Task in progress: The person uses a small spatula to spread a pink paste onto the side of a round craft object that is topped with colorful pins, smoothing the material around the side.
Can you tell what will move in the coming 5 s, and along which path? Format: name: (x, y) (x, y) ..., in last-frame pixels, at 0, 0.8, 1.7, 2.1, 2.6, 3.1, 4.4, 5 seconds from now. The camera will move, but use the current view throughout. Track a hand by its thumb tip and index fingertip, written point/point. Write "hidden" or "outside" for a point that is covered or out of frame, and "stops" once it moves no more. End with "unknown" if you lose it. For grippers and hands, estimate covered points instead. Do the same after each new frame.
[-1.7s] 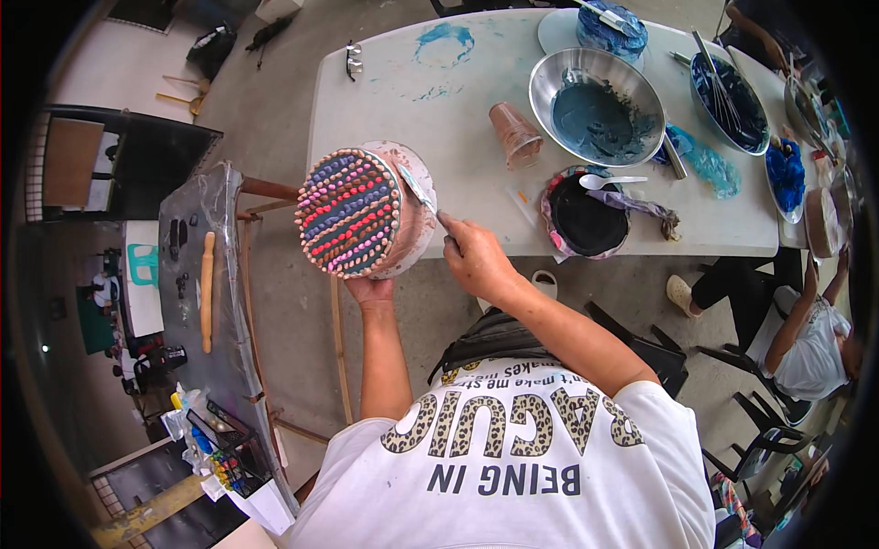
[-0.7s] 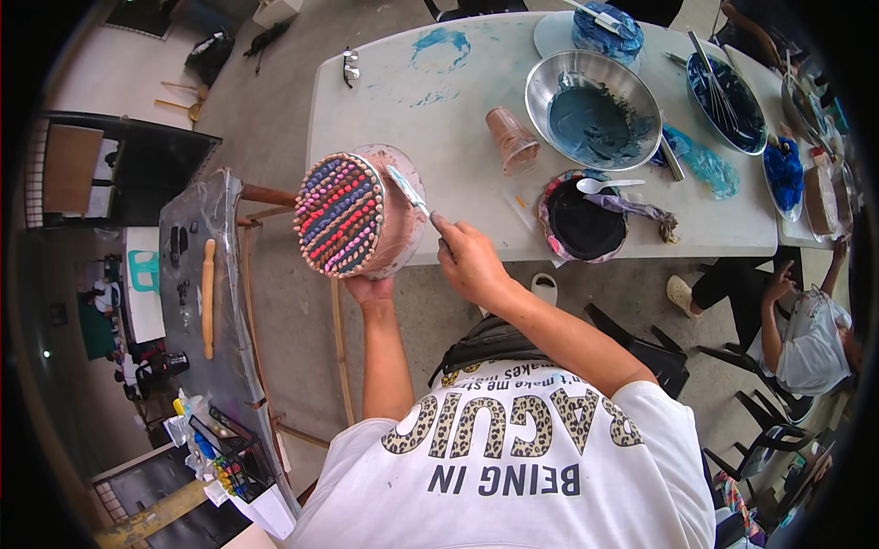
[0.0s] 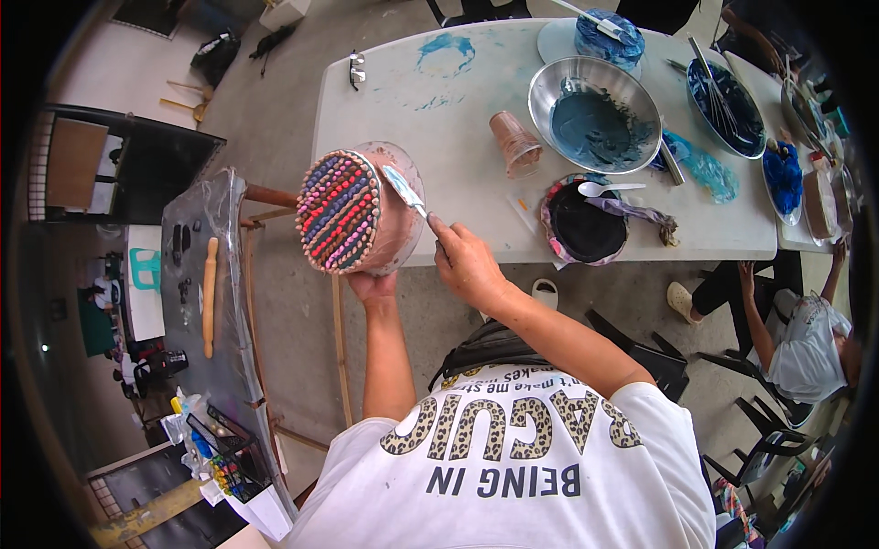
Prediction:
round pink cake with colorful piped dots on a board: (354, 210) (342, 188) (342, 173) (346, 178) stops
small metal spatula: (416, 205) (418, 173) (428, 178) (439, 187) (427, 191) (411, 187) (404, 181) (416, 178)
left hand: (337, 242)/(360, 214) (333, 230)/(347, 204) (327, 214)/(344, 189) (333, 216)/(345, 193) (325, 227)/(343, 197) (326, 229)/(341, 193) (325, 228)/(339, 194) (328, 224)/(347, 196)
right hand: (444, 250)/(433, 217) (447, 237)/(443, 194) (444, 232)/(446, 199) (456, 235)/(455, 204) (441, 235)/(442, 205) (423, 233)/(424, 197) (422, 233)/(420, 197) (426, 227)/(423, 206)

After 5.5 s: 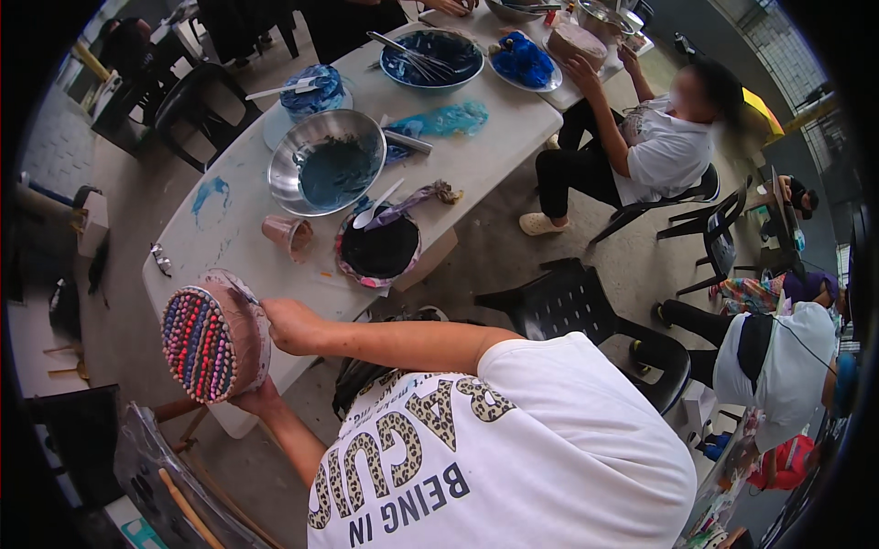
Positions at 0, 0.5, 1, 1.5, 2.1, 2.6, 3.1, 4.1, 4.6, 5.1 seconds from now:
round pink cake with colorful piped dots on a board: (213, 340) (214, 350) (214, 351) (217, 350) (221, 348) (219, 358) (218, 356) (222, 356) stops
small metal spatula: (244, 292) (240, 299) (253, 304) (243, 310) (247, 302) (242, 301) (240, 295) (247, 284) (246, 292) (229, 300)
left hand: (213, 382)/(215, 352) (217, 387)/(218, 358) (219, 389)/(218, 361) (218, 388)/(218, 360) (216, 394)/(218, 362) (219, 399)/(220, 367) (216, 393)/(221, 368) unknown
right hand: (275, 326)/(264, 317) (271, 323)/(256, 305) (282, 323)/(267, 309) (280, 336)/(262, 314) (281, 328)/(264, 307) (277, 327)/(262, 309) (279, 320)/(264, 309) (283, 285)/(266, 279) (281, 300)/(264, 291) (270, 315)/(249, 301)

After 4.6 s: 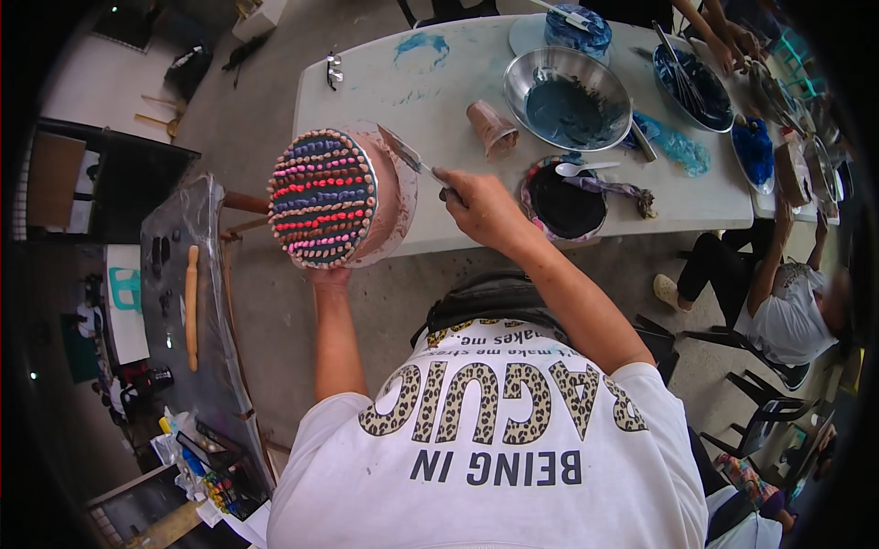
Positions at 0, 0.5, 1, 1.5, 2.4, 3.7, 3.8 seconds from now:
small metal spatula: (416, 162) (394, 160) (405, 167) (403, 181) (395, 180) (387, 160) (387, 154)
left hand: (294, 235)/(318, 207) (302, 231)/(324, 203) (296, 233)/(320, 203) (300, 230)/(323, 203) (308, 222)/(325, 198) (296, 225)/(316, 193) (296, 225)/(316, 193)
right hand: (449, 195)/(435, 174) (430, 204)/(416, 175) (436, 210)/(423, 178) (443, 229)/(425, 195) (435, 227)/(420, 192) (416, 206)/(409, 177) (415, 203)/(408, 174)

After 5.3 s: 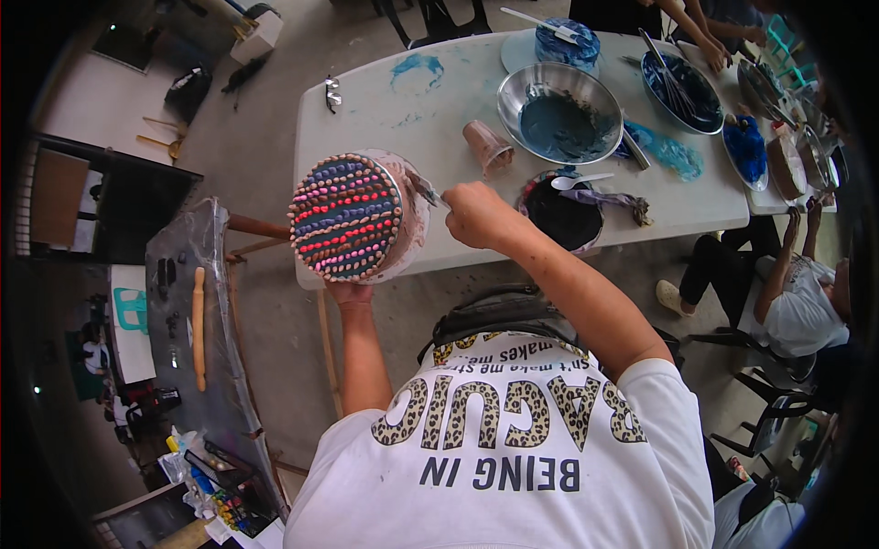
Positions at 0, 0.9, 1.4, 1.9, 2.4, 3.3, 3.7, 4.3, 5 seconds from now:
round pink cake with colorful piped dots on a board: (357, 217) (358, 218) (359, 219) (359, 209) (355, 222) (371, 232) (371, 227) (314, 225) (307, 227)
small metal spatula: (429, 192) (421, 192) (411, 179) (411, 187) (479, 196) (470, 224) (469, 201) (389, 192) (356, 196)
right hand: (456, 215)/(455, 215) (446, 218)/(446, 216) (439, 213)/(438, 206) (443, 221)/(434, 206) (509, 237)/(500, 213) (513, 253)/(501, 241) (512, 211)/(498, 198) (431, 179)/(423, 182) (378, 170)/(379, 170)

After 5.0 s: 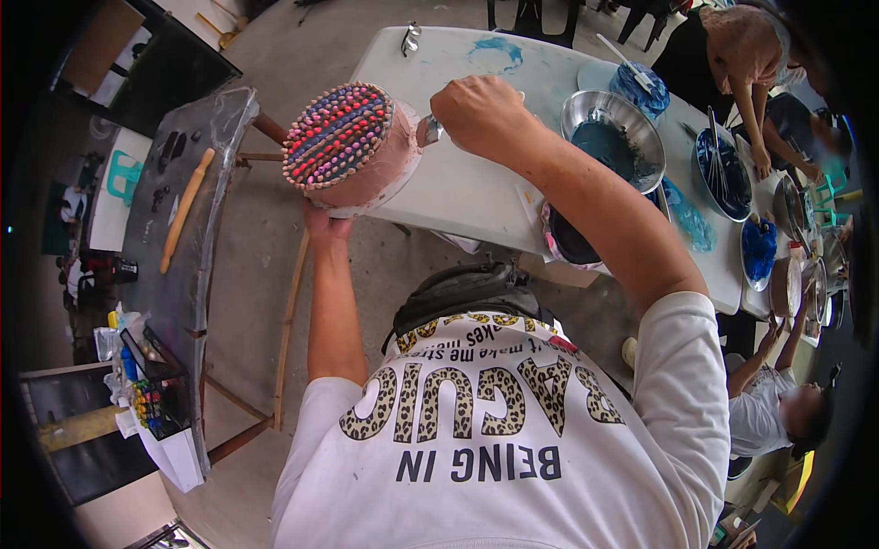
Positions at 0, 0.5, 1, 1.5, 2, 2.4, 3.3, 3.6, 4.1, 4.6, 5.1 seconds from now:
round pink cake with colorful piped dots on a board: (349, 145) (354, 142) (358, 142) (364, 140) (364, 140) (369, 138) (374, 136) (377, 137) stops
small metal spatula: (430, 130) (415, 135) (426, 109) (414, 125) (428, 118) (413, 122) (429, 148) (425, 121) (438, 150) (431, 128) (444, 150)
left hand: (305, 177)/(327, 159) (293, 188)/(320, 158) (309, 184)/(328, 159) (308, 185)/(328, 158) (305, 187)/(329, 161) (305, 188)/(331, 158) (316, 180)/(340, 156) (315, 180)/(340, 155) (317, 177)/(341, 150) stops
right hand: (461, 117)/(460, 118) (426, 120)/(423, 109) (445, 75)/(436, 73) (408, 96)/(401, 94) (435, 81)/(422, 77) (410, 86)/(403, 83) (440, 111)/(425, 108) (419, 86)/(416, 80) (455, 118)/(434, 115) (434, 101)/(425, 91) (465, 123)/(451, 115)

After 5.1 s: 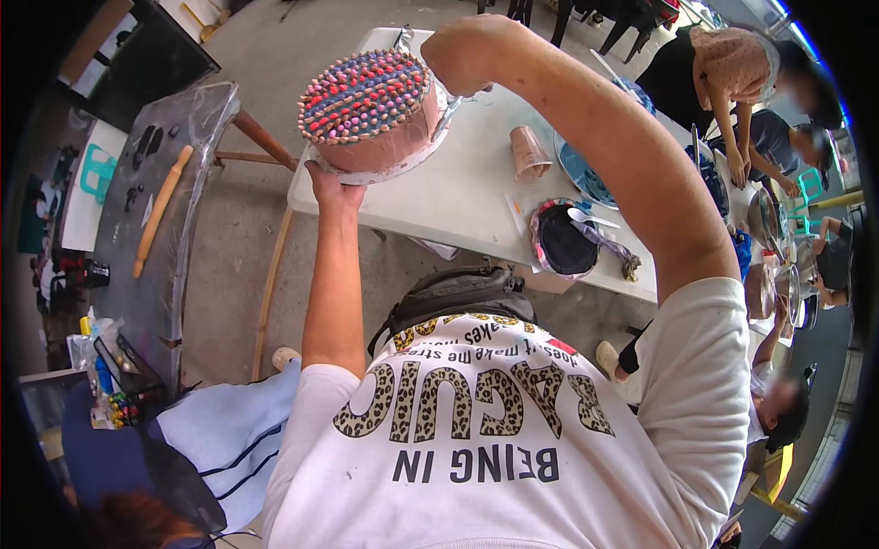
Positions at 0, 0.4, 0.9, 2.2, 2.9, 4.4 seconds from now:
small metal spatula: (448, 114) (440, 118) (448, 103) (438, 135) (446, 111) (446, 111)
right hand: (474, 84)/(456, 78) (464, 79)/(445, 80) (478, 77)/(474, 75) (461, 94)/(457, 99) (475, 75)/(483, 76) (479, 80)/(477, 76)

